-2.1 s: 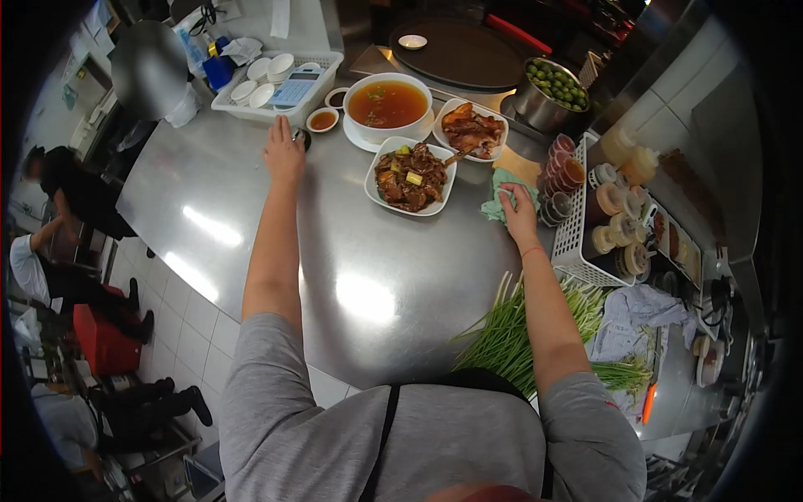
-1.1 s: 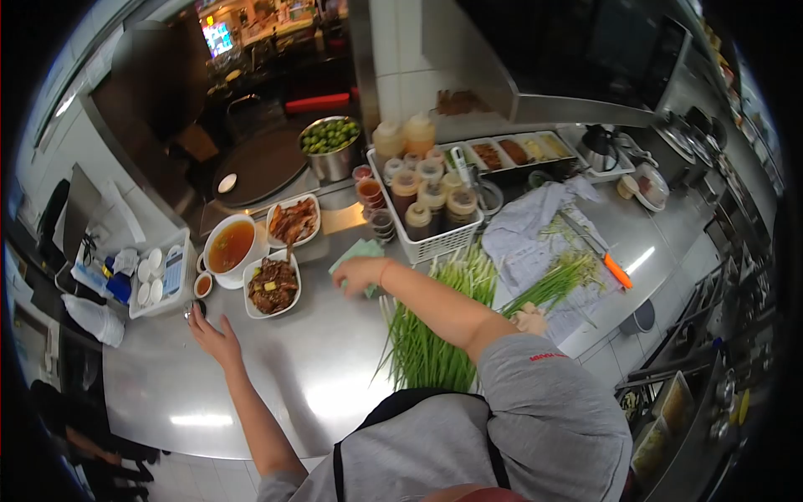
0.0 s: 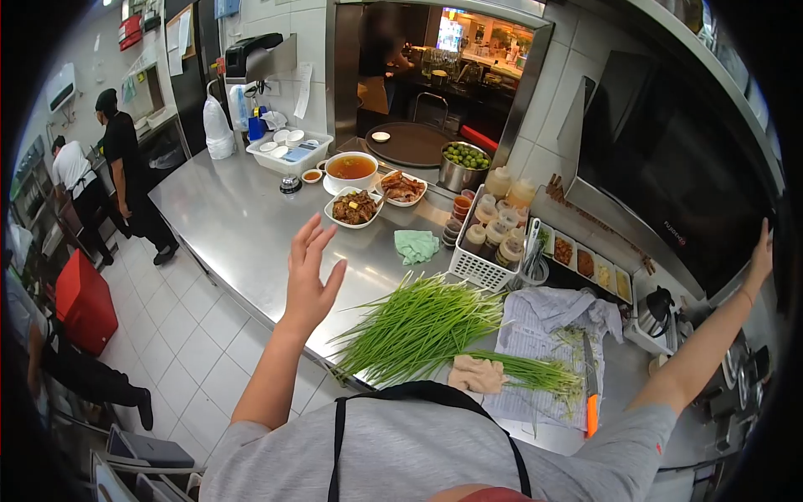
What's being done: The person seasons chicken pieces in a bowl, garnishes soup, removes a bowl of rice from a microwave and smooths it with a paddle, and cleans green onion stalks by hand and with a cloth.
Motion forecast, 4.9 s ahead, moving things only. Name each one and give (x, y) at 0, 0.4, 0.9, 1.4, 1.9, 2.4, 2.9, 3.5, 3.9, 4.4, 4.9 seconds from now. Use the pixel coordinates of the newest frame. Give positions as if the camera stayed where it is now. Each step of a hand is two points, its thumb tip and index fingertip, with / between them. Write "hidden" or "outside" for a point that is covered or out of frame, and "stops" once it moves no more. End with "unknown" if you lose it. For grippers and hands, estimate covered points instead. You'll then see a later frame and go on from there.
black microwave door: (678, 169) (702, 240) (589, 210) (579, 201) (575, 206) (566, 192) (566, 192) (566, 192) (668, 263) (647, 208) (647, 208)
white bowl of rice: hidden hidden (750, 304) (682, 181) (691, 187) (714, 222) (555, 350) (414, 309) (326, 264) (321, 256) (321, 259)
left hand: (344, 263)/(336, 228) (596, 409)/(661, 404) (629, 341)/(706, 297) (592, 345)/(665, 377) (588, 351)/(641, 371) (562, 382)/(596, 379) (531, 324)/(544, 329) (384, 304)/(404, 299) (312, 264)/(315, 260) (312, 259)/(308, 256) (311, 261)/(306, 258)

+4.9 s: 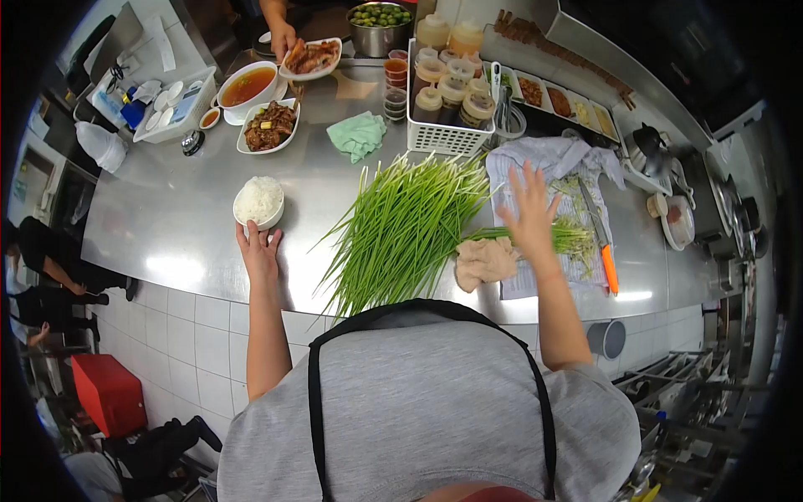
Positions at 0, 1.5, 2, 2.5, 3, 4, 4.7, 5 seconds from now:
white bowl of rice: (260, 203) (259, 202) (260, 202) (295, 205) stops
white rice paddle: (496, 84) (546, 131) (526, 241) (443, 168) (494, 105) (358, 131) (296, 199) (311, 186)
left hand: (247, 221)/(241, 218) (250, 221)/(243, 218) (250, 220)/(244, 216) (277, 228)/(269, 215) (275, 228)/(265, 220) stops
right hand: (495, 208)/(516, 174) (595, 146)/(599, 140) (563, 236)/(567, 226) (483, 213)/(477, 203) (512, 156)/(509, 144) (384, 156)/(376, 142) (334, 226)/(317, 204) (336, 217)/(331, 194)

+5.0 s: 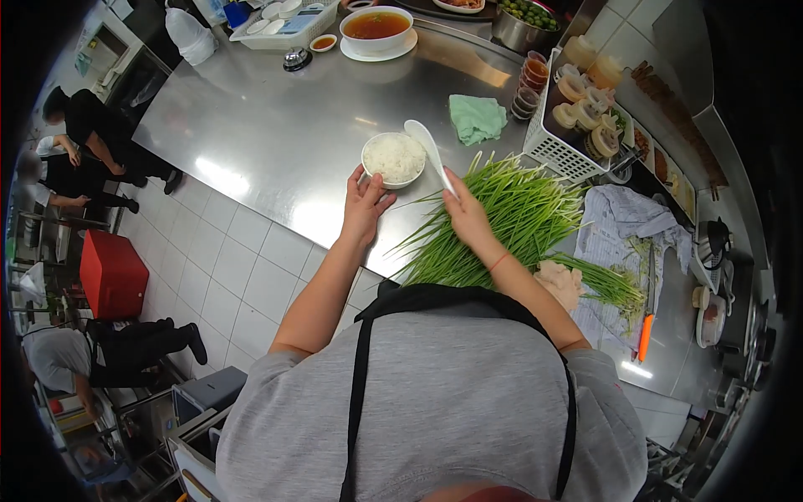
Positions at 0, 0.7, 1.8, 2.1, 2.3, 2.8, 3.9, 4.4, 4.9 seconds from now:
green cloth: (477, 118) (477, 118) (477, 118) (477, 118) (477, 118) (477, 74) (428, 135) stops
white bowl of rice: (394, 159) (393, 162) (443, 52) stops
white rice paddle: (428, 149) (416, 153) (641, 176) (630, 153) (616, 148) stops
beige cloth: (560, 284) (560, 284) (560, 284) (560, 284) (560, 284) (560, 284) (560, 284) (557, 289) (618, 346)
left hand: (377, 174)/(363, 169) (374, 173)/(367, 166) (406, 91)/(388, 86) (337, 138)/(326, 127) (313, 181)/(299, 167) (322, 183)/(310, 168) (284, 184)/(270, 171) (427, 179)/(422, 152) (599, 340)/(611, 325)
right hand: (447, 190)/(448, 166) (452, 180)/(440, 154) (655, 202)/(663, 198) (654, 145)/(666, 137) (602, 110)/(614, 99) (483, 87)/(474, 73) (429, 198)/(406, 175) (552, 299)/(560, 290) (614, 364)/(633, 343)

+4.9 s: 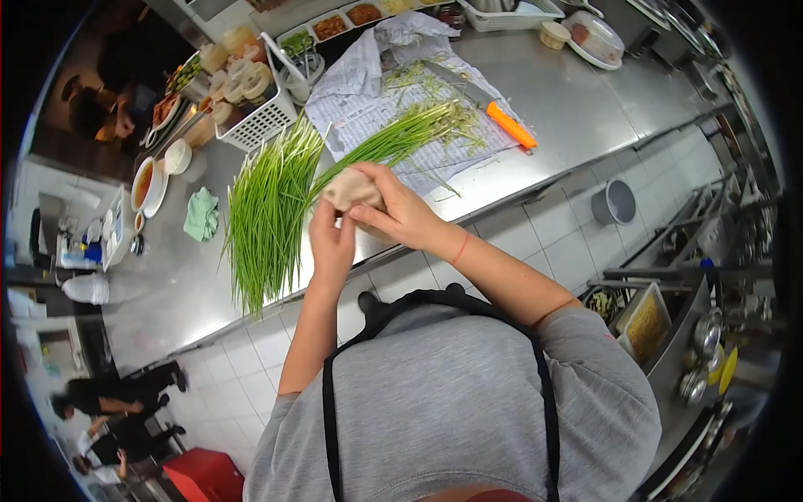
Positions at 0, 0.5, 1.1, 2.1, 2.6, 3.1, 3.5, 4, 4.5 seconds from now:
beige cloth: (353, 192) (524, 120) (551, 112) stops
small bunch of green onion stalks: hidden hidden (399, 125) (390, 134) (376, 131) (393, 101) stops
left hand: (351, 205)/(344, 183) (370, 212)/(377, 193) (367, 172)/(364, 156) (412, 125)/(408, 112) (394, 116)/(389, 110) (394, 106)/(398, 105) (396, 104)/(404, 108) (397, 108)/(397, 113) (399, 108)/(399, 117)
right hand: (357, 211)/(353, 172) (541, 107)/(529, 100) (546, 111)/(557, 100) (443, 124)/(443, 117) (440, 108)/(440, 96) (421, 84)/(432, 67) (421, 88)/(432, 75) (433, 86)/(448, 63) (421, 112)/(418, 106)

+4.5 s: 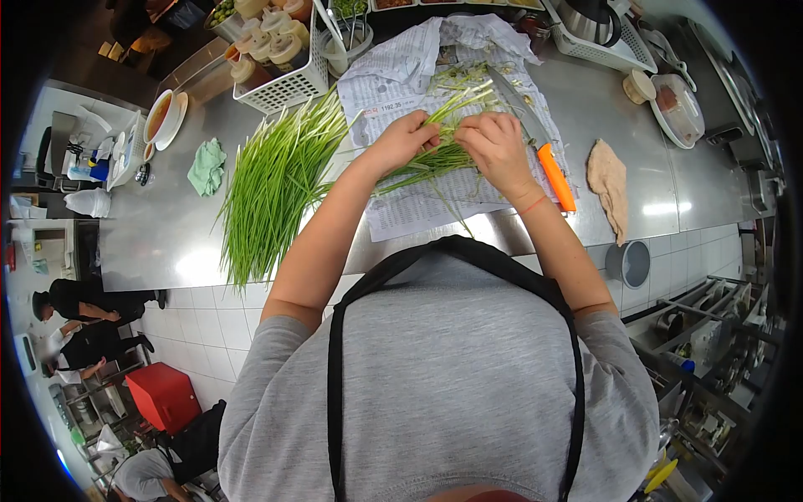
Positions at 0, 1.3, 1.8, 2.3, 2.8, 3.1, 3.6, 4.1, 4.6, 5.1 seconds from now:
small bunch of green onion stalks: (435, 120) (420, 117) (409, 114) (412, 112) (426, 115) (423, 117) (420, 114) (420, 109) (418, 110) (406, 112)
left hand: (440, 126)/(437, 135) (427, 125)/(422, 134) (415, 122)/(412, 132) (419, 121)/(421, 126) (426, 125)/(434, 126) (432, 129)/(436, 126) (430, 123)/(428, 129) (429, 120)/(429, 124) (424, 123)/(423, 122) (412, 124)/(410, 130)
right hand: (463, 143)/(461, 136) (483, 94)/(477, 90) (540, 59)/(536, 56) (493, 73)/(484, 71) (491, 76)/(488, 68) (447, 115)/(448, 112) (465, 97)/(466, 94) (467, 103)/(472, 95) (469, 108)/(471, 100) (514, 85)/(517, 82)

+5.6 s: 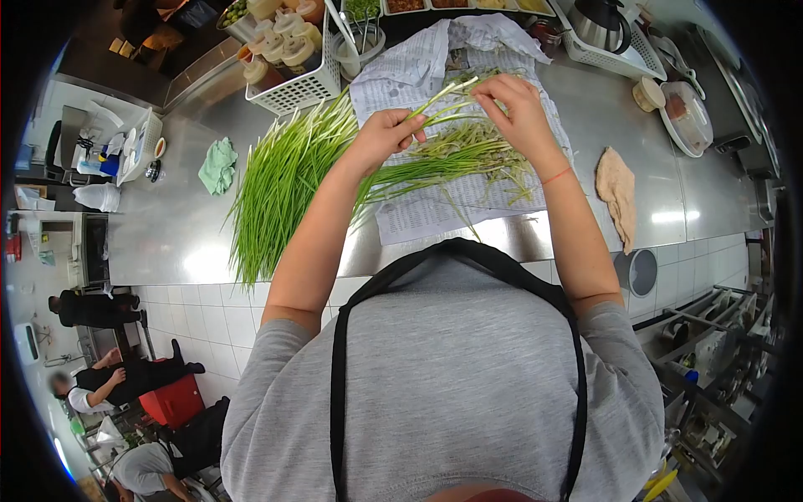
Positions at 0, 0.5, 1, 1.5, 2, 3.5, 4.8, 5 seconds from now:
beige cloth: (616, 192) (616, 192) (616, 192) (616, 192) (616, 192) (616, 192) (616, 192) (610, 174)
small bunch of green onion stalks: (417, 113) (419, 115) (423, 117) (427, 121) (427, 122) (431, 131) (415, 115) (416, 108)
left hand: (425, 118)/(423, 138) (430, 119)/(437, 124) (435, 128)/(435, 132) (444, 135)/(443, 137) (445, 133)/(441, 126) (439, 119)/(441, 131) (426, 117)/(428, 119) (429, 110)/(430, 115)
right hand: (487, 96)/(481, 89) (482, 112)/(481, 103) (481, 108)/(481, 100) (457, 109)/(455, 87) (478, 110)/(480, 104) (455, 124)/(456, 120) (592, 133)/(607, 121) (611, 181)/(621, 172)

